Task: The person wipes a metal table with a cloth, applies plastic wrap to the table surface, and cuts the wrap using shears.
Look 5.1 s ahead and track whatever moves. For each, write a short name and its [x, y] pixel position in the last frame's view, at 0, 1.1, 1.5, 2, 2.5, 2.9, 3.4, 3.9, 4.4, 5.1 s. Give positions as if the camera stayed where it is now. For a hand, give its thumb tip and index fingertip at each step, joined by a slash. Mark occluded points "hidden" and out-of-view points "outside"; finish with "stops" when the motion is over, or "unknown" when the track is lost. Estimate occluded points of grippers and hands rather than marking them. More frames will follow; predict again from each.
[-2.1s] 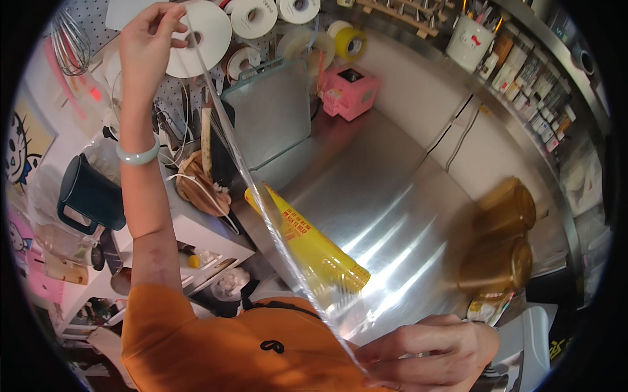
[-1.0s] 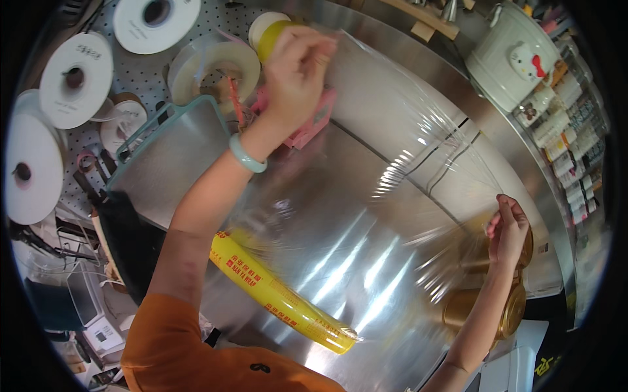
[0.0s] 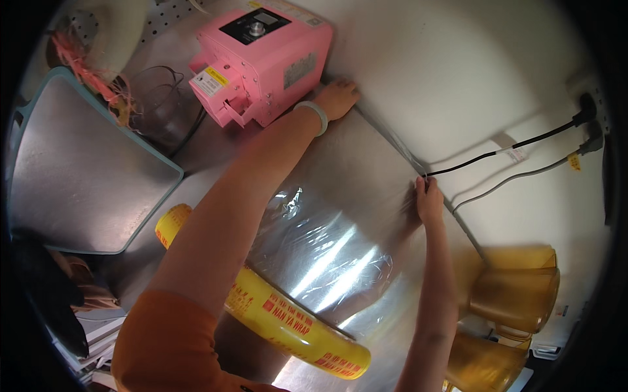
yellow roll of plastic wrap: [260, 309] [287, 262] [281, 274] [263, 289] [266, 295] [258, 307] [255, 309] [240, 320] [233, 327] [210, 343]
left hand: [343, 102]/[353, 95] [363, 135]/[365, 108] [350, 172]/[366, 141] [287, 190]/[303, 160] [186, 191]/[178, 185] [168, 216]/[175, 227] [187, 211]/[178, 218] [155, 238]/[165, 244] [176, 231]/[162, 225] [151, 246]/[141, 244]
right hand: [417, 178]/[428, 178] [394, 191]/[413, 171] [366, 220]/[390, 192] [373, 308]/[391, 284] [346, 362]/[349, 352] [336, 369]/[329, 361] [352, 361]/[337, 359] [316, 376]/[317, 367] [313, 377]/[307, 369] outside/[280, 388]

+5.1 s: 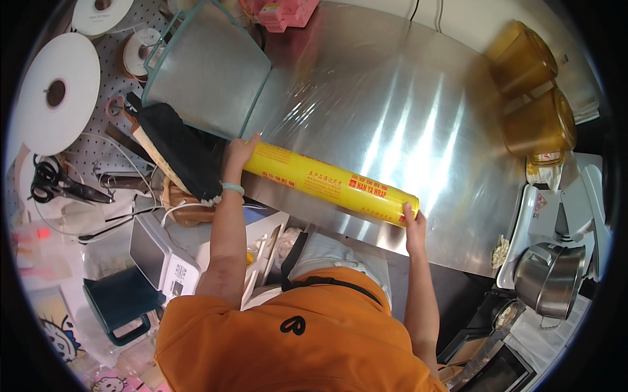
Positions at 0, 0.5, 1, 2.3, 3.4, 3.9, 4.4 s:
yellow roll of plastic wrap: [330, 183] [323, 210] [327, 216] [325, 233] [323, 242] stops
left hand: [256, 136]/[246, 148] [249, 158]/[238, 168] [262, 173]/[249, 178] [265, 199]/[265, 203] [272, 214]/[269, 214] [270, 216]/[269, 216] [271, 211]/[271, 210]
right hand: [406, 204]/[402, 206] [393, 222]/[388, 222] [410, 227]/[405, 233] [386, 251]/[384, 251] [384, 95]/[395, 78] [310, 111]/[320, 88] [345, 205]/[345, 178]

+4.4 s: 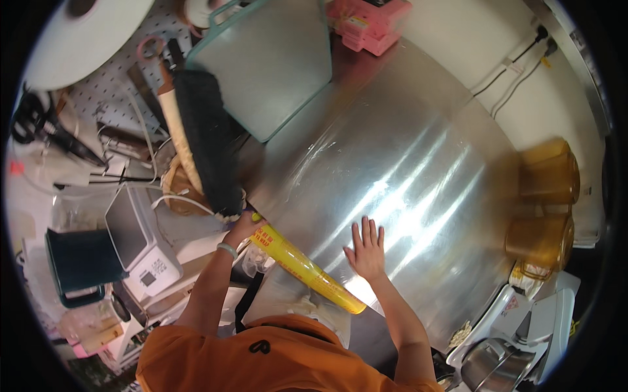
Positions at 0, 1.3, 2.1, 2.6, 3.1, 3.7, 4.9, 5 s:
yellow roll of plastic wrap: [307, 269] [312, 255] [311, 258] [307, 260] [304, 261] [293, 252] [280, 254] [280, 254]
black-handled scissors: hidden [32, 160] [113, 233] [380, 343] [358, 309] [301, 269] hidden hidden
left hand: [266, 222]/[265, 220] [288, 217]/[278, 212] [277, 220]/[272, 213] [270, 216]/[269, 213] [269, 219]/[270, 215] [272, 223]/[274, 217] [283, 249]/[272, 248] [283, 251]/[272, 249]
right hand: [345, 248]/[356, 224] [48, 129]/[33, 136] [199, 180]/[157, 172] [369, 352]/[388, 335] [355, 323]/[369, 310] [300, 282]/[317, 269] [128, 214]/[94, 217] [100, 197]/[66, 204]

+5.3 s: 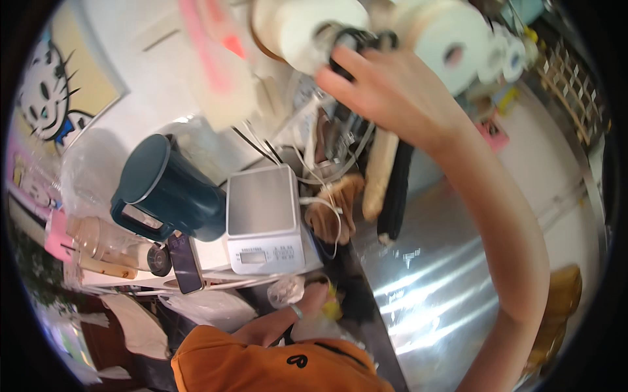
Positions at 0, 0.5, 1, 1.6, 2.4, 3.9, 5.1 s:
yellow roll of plastic wrap: [331, 301] [317, 322] outside outside outside [421, 381] [432, 381]
black-handled scissors: [329, 83] hidden hidden [345, 81] stops
left hand: [334, 301]/[325, 295] [317, 330]/[306, 318] outside outside unknown
right hand: [353, 89]/[339, 80] [381, 323]/[378, 311] outside outside outside outside outside

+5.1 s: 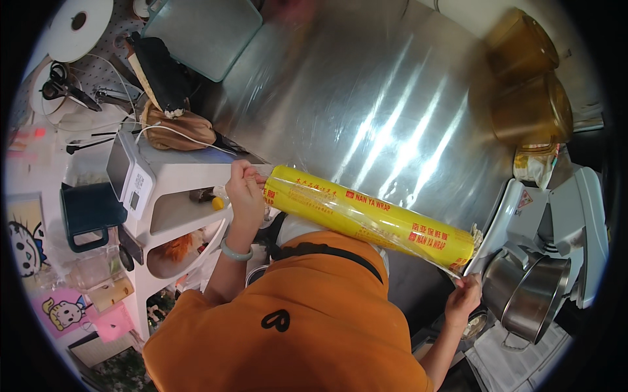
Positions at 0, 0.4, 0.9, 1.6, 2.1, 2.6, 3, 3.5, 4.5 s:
yellow roll of plastic wrap: [368, 218] [382, 223] [384, 218] [434, 207] [496, 177] [494, 140] [470, 145] [419, 171] [474, 276]
left hand: [252, 167]/[254, 168] [276, 153]/[277, 155] [264, 145]/[266, 145] [132, 214]/[145, 197] unknown
right hand: [461, 278]/[463, 278] [453, 282]/[458, 283] [457, 277]/[462, 278] [527, 315]/[526, 318] unknown

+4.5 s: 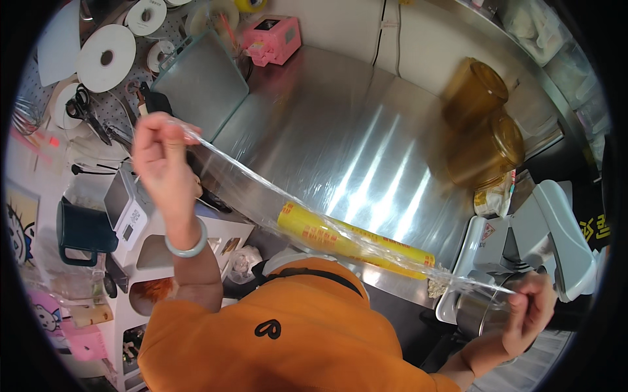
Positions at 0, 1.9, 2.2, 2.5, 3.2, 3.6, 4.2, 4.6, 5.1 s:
yellow roll of plastic wrap: [355, 245] [378, 241] [379, 212] [414, 144] [377, 161] [372, 177] [377, 184] [378, 197] [383, 190]

